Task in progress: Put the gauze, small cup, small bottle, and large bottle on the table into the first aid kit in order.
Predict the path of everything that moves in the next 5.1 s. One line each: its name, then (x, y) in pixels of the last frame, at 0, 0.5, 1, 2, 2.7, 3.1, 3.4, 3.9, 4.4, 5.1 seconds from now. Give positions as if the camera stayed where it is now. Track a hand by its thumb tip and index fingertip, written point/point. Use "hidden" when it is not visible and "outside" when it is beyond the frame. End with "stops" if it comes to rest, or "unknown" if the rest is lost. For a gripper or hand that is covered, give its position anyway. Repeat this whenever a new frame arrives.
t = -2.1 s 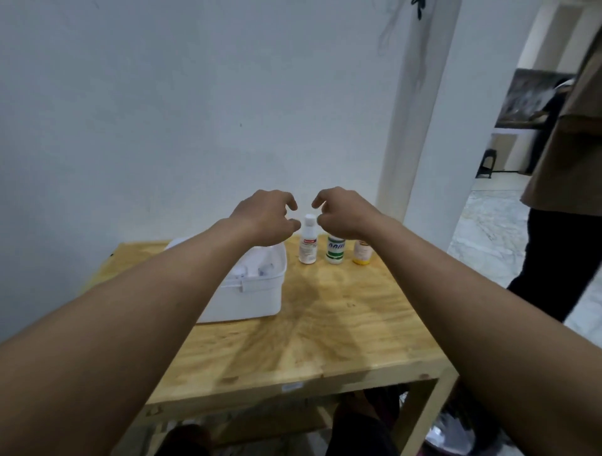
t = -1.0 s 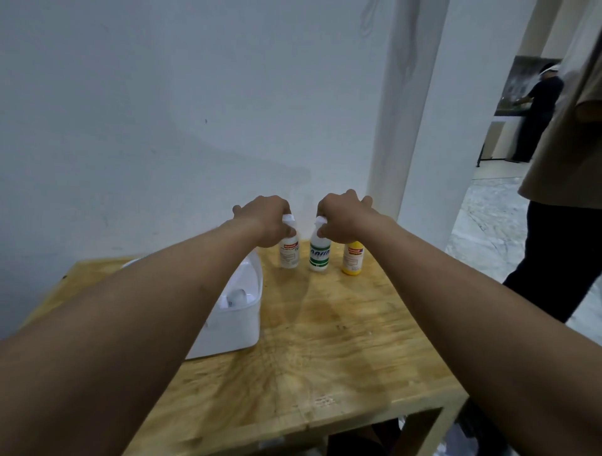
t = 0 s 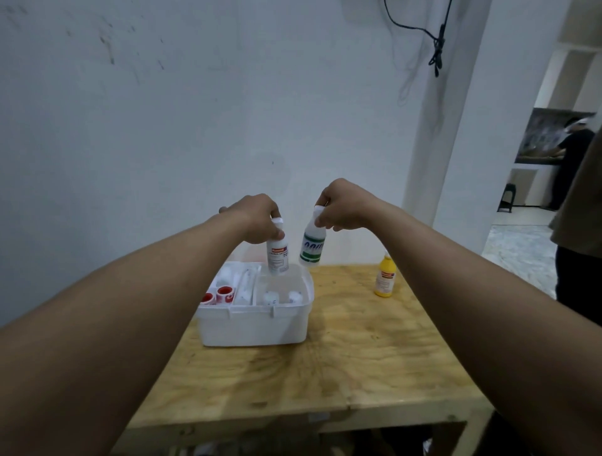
white bottle with red label: (277, 249) (271, 271) (266, 284) (267, 279) stops
clear bottle with green label: (313, 239) (296, 256) (292, 279) stops
yellow bottle with white cap: (386, 275) (386, 275) (386, 275) (386, 275) (390, 286) (384, 281) (370, 269) (310, 245) (280, 277) (281, 290)
left hand: (283, 231)/(277, 221) (279, 254)/(273, 241) (273, 271)/(270, 257) (272, 261)/(270, 248) (258, 311)/(246, 289) (259, 321)/(244, 296) (262, 319)/(247, 294) (261, 318)/(249, 291) (261, 320)/(249, 292) (257, 304)/(247, 277)
right hand: (318, 221)/(319, 214) (299, 236)/(300, 229) (294, 264)/(291, 253) (304, 248)/(307, 242) (383, 265)/(385, 250) (387, 261)/(385, 255) (368, 248)/(367, 239) (313, 219)/(311, 209) (284, 254)/(280, 246) (291, 261)/(283, 264)

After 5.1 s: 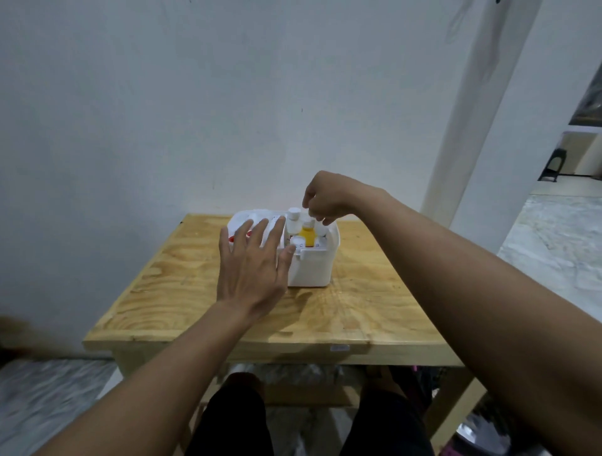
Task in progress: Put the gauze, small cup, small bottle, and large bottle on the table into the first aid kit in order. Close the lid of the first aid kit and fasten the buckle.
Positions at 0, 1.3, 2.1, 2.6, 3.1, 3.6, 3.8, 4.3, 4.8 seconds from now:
yellow bottle with white cap: (308, 235) (308, 235) (308, 235) (308, 235) (308, 235) (308, 235) (308, 235) (308, 236) (334, 205)
white first aid kit with clear lid and red buckle: (285, 253) (282, 255) (282, 247) (282, 246) (281, 247) (282, 249) (282, 248) (281, 246) (313, 215)
left hand: (286, 243)/(277, 220) (244, 206)/(243, 209) (229, 147)/(240, 169) (239, 201)/(242, 202) (260, 216)/(257, 204) (275, 264)/(255, 209) (275, 262)/(255, 209) (266, 263)/(230, 209) (301, 227)/(266, 183)
right hand: (319, 207)/(311, 211) (329, 202)/(329, 208) (338, 149)/(329, 178) (330, 204)/(324, 207) (295, 219)/(312, 203) (295, 257)/(313, 206) (294, 260)/(312, 207) (308, 265)/(337, 211) (336, 230)/(355, 187)

